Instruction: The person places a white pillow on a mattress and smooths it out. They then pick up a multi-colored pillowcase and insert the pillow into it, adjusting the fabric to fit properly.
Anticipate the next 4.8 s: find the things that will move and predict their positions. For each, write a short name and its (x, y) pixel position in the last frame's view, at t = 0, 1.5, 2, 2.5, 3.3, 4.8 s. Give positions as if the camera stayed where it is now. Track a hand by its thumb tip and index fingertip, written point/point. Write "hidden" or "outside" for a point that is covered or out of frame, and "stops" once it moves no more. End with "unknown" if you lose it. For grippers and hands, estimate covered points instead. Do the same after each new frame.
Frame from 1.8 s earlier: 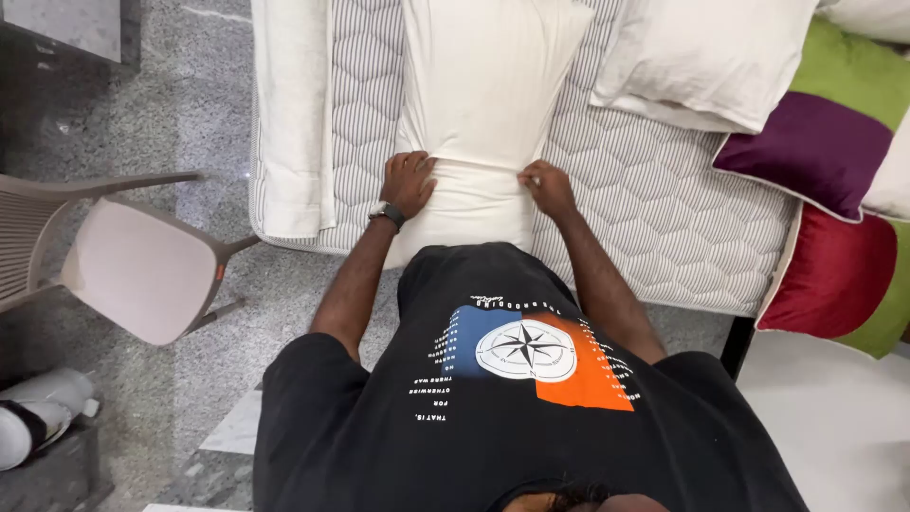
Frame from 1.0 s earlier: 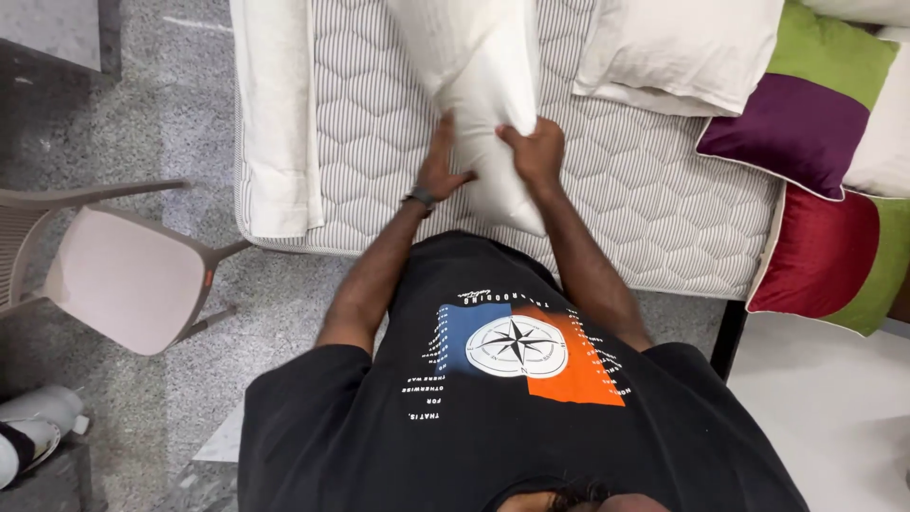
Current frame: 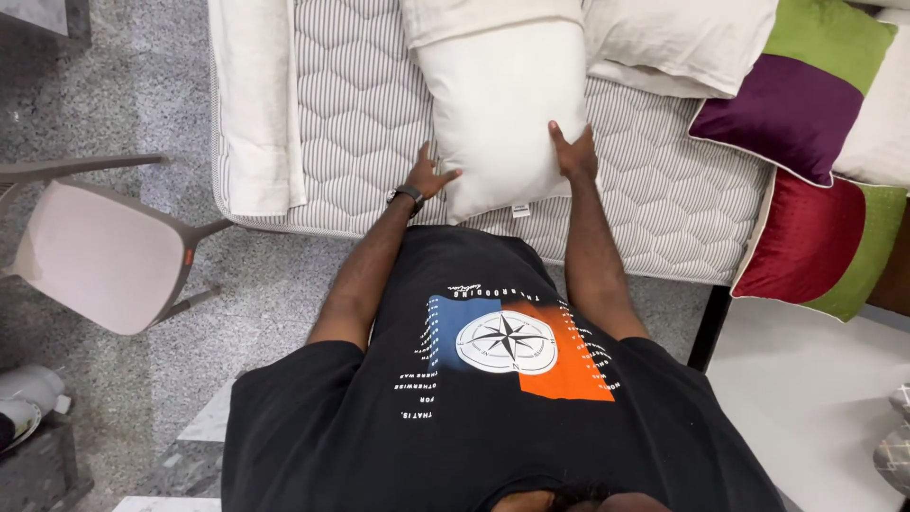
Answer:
white pillow: (505, 114) (474, 176) (477, 198) (506, 160) (520, 148) (476, 198)
cream pillowcase: (491, 17) (497, 59) (495, 79) (494, 43) (523, 40) (504, 83)
left hand: (465, 174)/(431, 139) (413, 160)/(419, 135) (416, 205)/(420, 179) (475, 201)/(449, 122) (398, 146)/(389, 138) (427, 163)/(426, 162)
right hand: (549, 119)/(590, 123) (536, 139)/(534, 141) (535, 187)/(531, 184) (550, 141)/(543, 146) (558, 149)/(596, 144) (526, 187)/(523, 185)

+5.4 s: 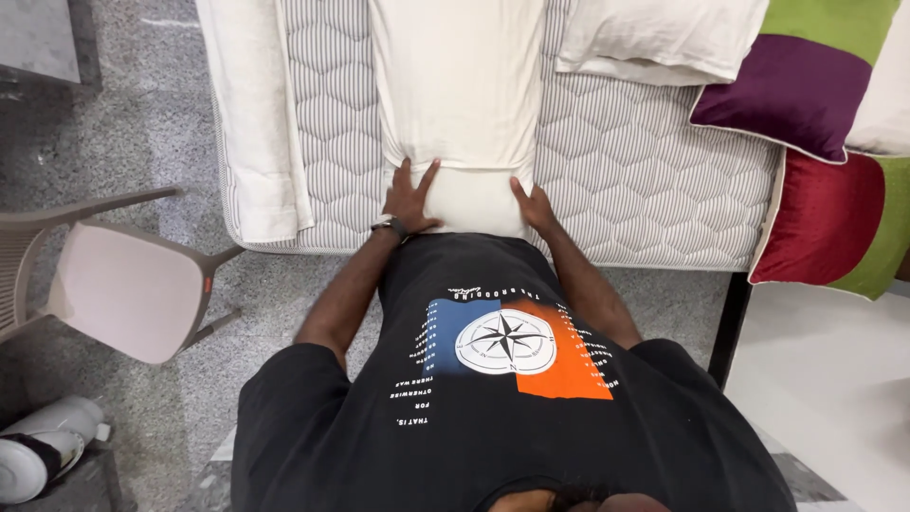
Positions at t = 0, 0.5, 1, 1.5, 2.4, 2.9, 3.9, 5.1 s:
white pillow: (469, 196) (498, 114) (485, 138) (488, 132) (479, 214) (495, 196) (455, 133) (470, 163)
cream pillowcase: (458, 82) (497, 35) (500, 47) (497, 30) (491, 98) (485, 83) (478, 44) (470, 60)
left hand: (443, 227)/(435, 161) (463, 173)/(456, 140) (412, 142)/(406, 126) (437, 99)/(446, 73) (417, 225)/(432, 205) (461, 217)/(451, 166) (401, 118)/(397, 99) (455, 163)/(455, 125)
right hand: (512, 178)/(513, 187) (451, 134)/(468, 144) (526, 131)/(535, 118) (528, 97)/(542, 74) (524, 211)/(521, 213) (539, 161)/(529, 180) (503, 131)/(512, 118) (493, 123)/(493, 115)

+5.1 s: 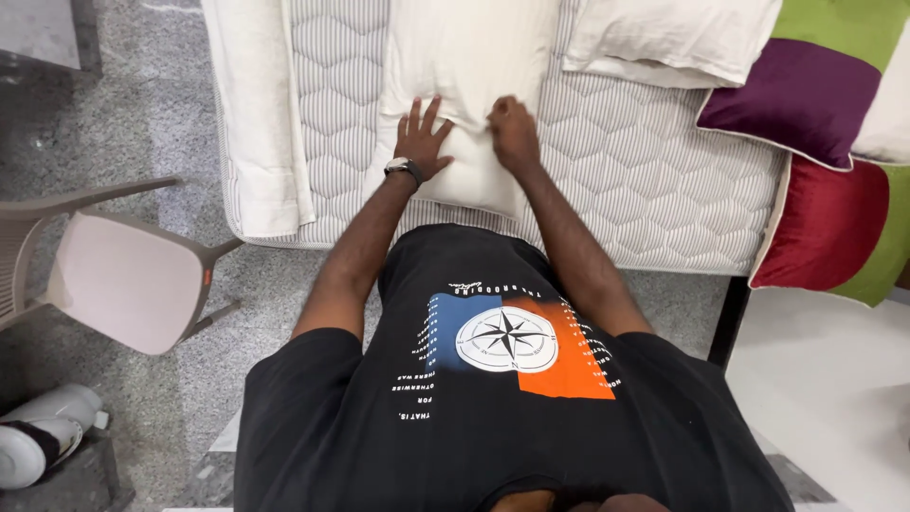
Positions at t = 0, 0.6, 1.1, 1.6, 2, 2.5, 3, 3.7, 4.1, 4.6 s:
white pillow: (466, 164) (459, 182) (473, 175) (480, 155) (488, 154) (501, 93) (461, 145) (472, 130) (479, 131) (472, 183)
cream pillowcase: (469, 57) (457, 78) (454, 76) (456, 67) (485, 64) (520, 33) (483, 60) (477, 51) (477, 57) (476, 99)
left hand: (451, 162)/(452, 123) (396, 177)/(406, 172) (446, 196)/(459, 160) (453, 166)/(480, 128) (447, 138)/(459, 107) (474, 135)/(474, 94) (433, 185)/(430, 177) (434, 106)/(431, 91) (423, 107)/(433, 100) (423, 175)/(425, 171)
right hand: (492, 122)/(491, 115) (506, 154)/(519, 124) (526, 154)/(526, 154) (528, 117)/(531, 103) (540, 157)/(527, 149) (532, 86)/(517, 91) (485, 126)/(490, 117) (507, 115)/(508, 108) (535, 74)/(535, 71) (517, 158)/(522, 150)

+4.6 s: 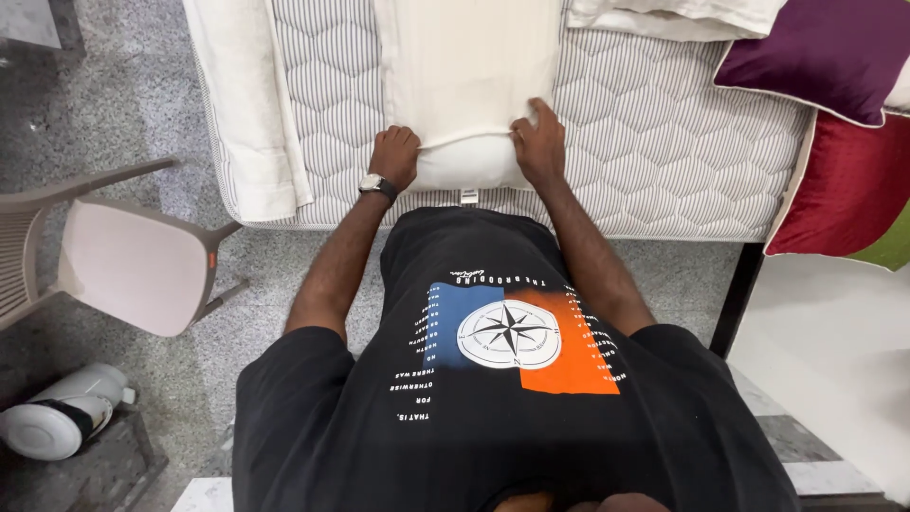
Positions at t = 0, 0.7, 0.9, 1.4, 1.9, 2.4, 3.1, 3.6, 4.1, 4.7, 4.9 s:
white pillow: (466, 159) (475, 127) (510, 134) (476, 121) (472, 136) (465, 168) (471, 135) (486, 132) (504, 90) (444, 97) (455, 96)
cream pillowcase: (469, 68) (459, 40) (478, 48) (483, 38) (475, 46) (487, 66) (470, 37) (464, 37) (509, 11) (460, 26) (468, 22)
left hand: (416, 151)/(417, 146) (477, 155)/(434, 84) (463, 140)/(436, 104) (399, 122)/(385, 117) (442, 115)/(440, 89) (423, 158)/(426, 159) (461, 123)/(462, 63) (436, 114)/(441, 109) (467, 118)/(457, 94) (420, 132)/(411, 128) (445, 134)/(469, 105)
right hand: (514, 131)/(519, 123) (509, 87)/(495, 112) (429, 129)/(434, 136) (522, 95)/(536, 62) (503, 124)/(503, 116) (475, 181)/(471, 116) (459, 122)/(469, 99) (525, 106)/(559, 100) (543, 46)/(527, 79) (492, 90)/(502, 59) (496, 63)/(490, 38)

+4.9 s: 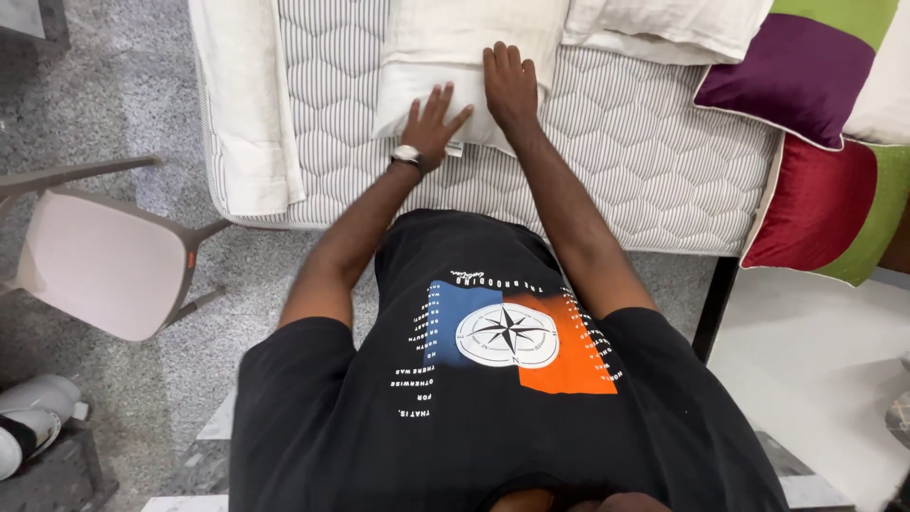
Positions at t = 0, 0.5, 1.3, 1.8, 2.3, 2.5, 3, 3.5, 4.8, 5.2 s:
white pillow: (455, 102) (462, 115) (469, 181) (479, 103) (506, 149) (506, 146) (481, 158) (481, 188) (482, 135) (478, 140)
cream pillowcase: (472, 31) (473, 43) (457, 83) (467, 31) (527, 59) (524, 61) (512, 76) (503, 90) (474, 64) (476, 69)
left hand: (443, 139)/(469, 112) (424, 95)/(461, 55) (396, 160)/(392, 159) (457, 143)/(425, 96) (426, 175)/(416, 165) (462, 166)/(456, 138) (439, 126)/(441, 86) (430, 172)/(428, 168) (462, 145)/(475, 78) (451, 113)/(468, 79)
right hand: (498, 73)/(494, 48) (479, 88)/(479, 85) (510, 162)/(523, 141) (532, 68)/(508, 75) (514, 119)/(521, 83) (529, 132)/(534, 97) (495, 140)/(498, 138) (503, 191)/(481, 156) (514, 116)/(520, 102) (505, 151)/(510, 151)

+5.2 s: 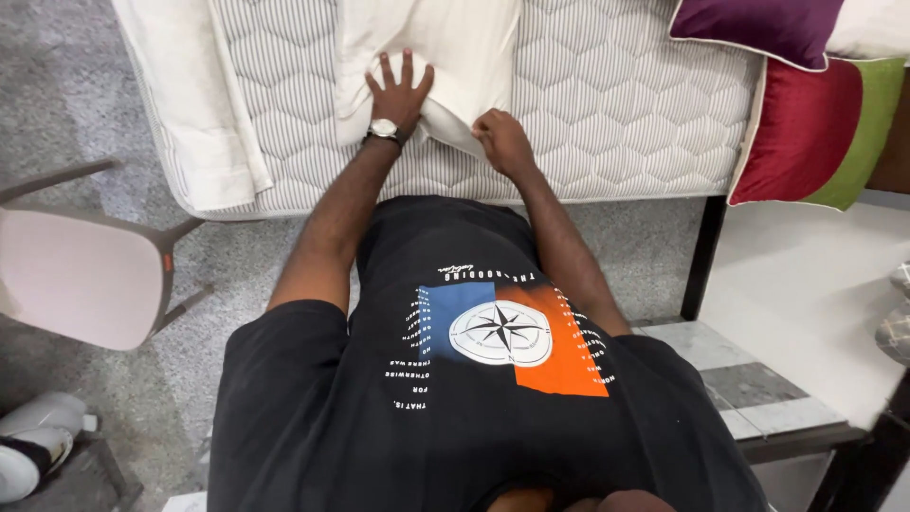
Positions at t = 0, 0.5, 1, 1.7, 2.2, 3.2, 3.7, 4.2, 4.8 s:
white pillow: (446, 125) (447, 151) (443, 146) (374, 110) (386, 111) (385, 107) (425, 82) (435, 88) (444, 93)
cream pillowcase: (432, 51) (441, 79) (430, 65) (402, 59) (411, 63) (400, 41) (437, 33) (439, 44) (440, 55)
left hand: (416, 101)/(427, 63) (409, 167)/(414, 165) (408, 161)/(405, 151) (385, 154)/(370, 138) (408, 164)/(406, 125) (439, 118)/(451, 67) (413, 37)/(406, 12) unknown
right hand: (474, 133)/(480, 133) (500, 160)/(519, 147) (484, 121)/(477, 128) (413, 133)/(416, 87) (414, 109)/(413, 108) (493, 69)/(491, 67) (464, 83)/(463, 86) (461, 120)/(487, 91) (462, 120)/(472, 94)

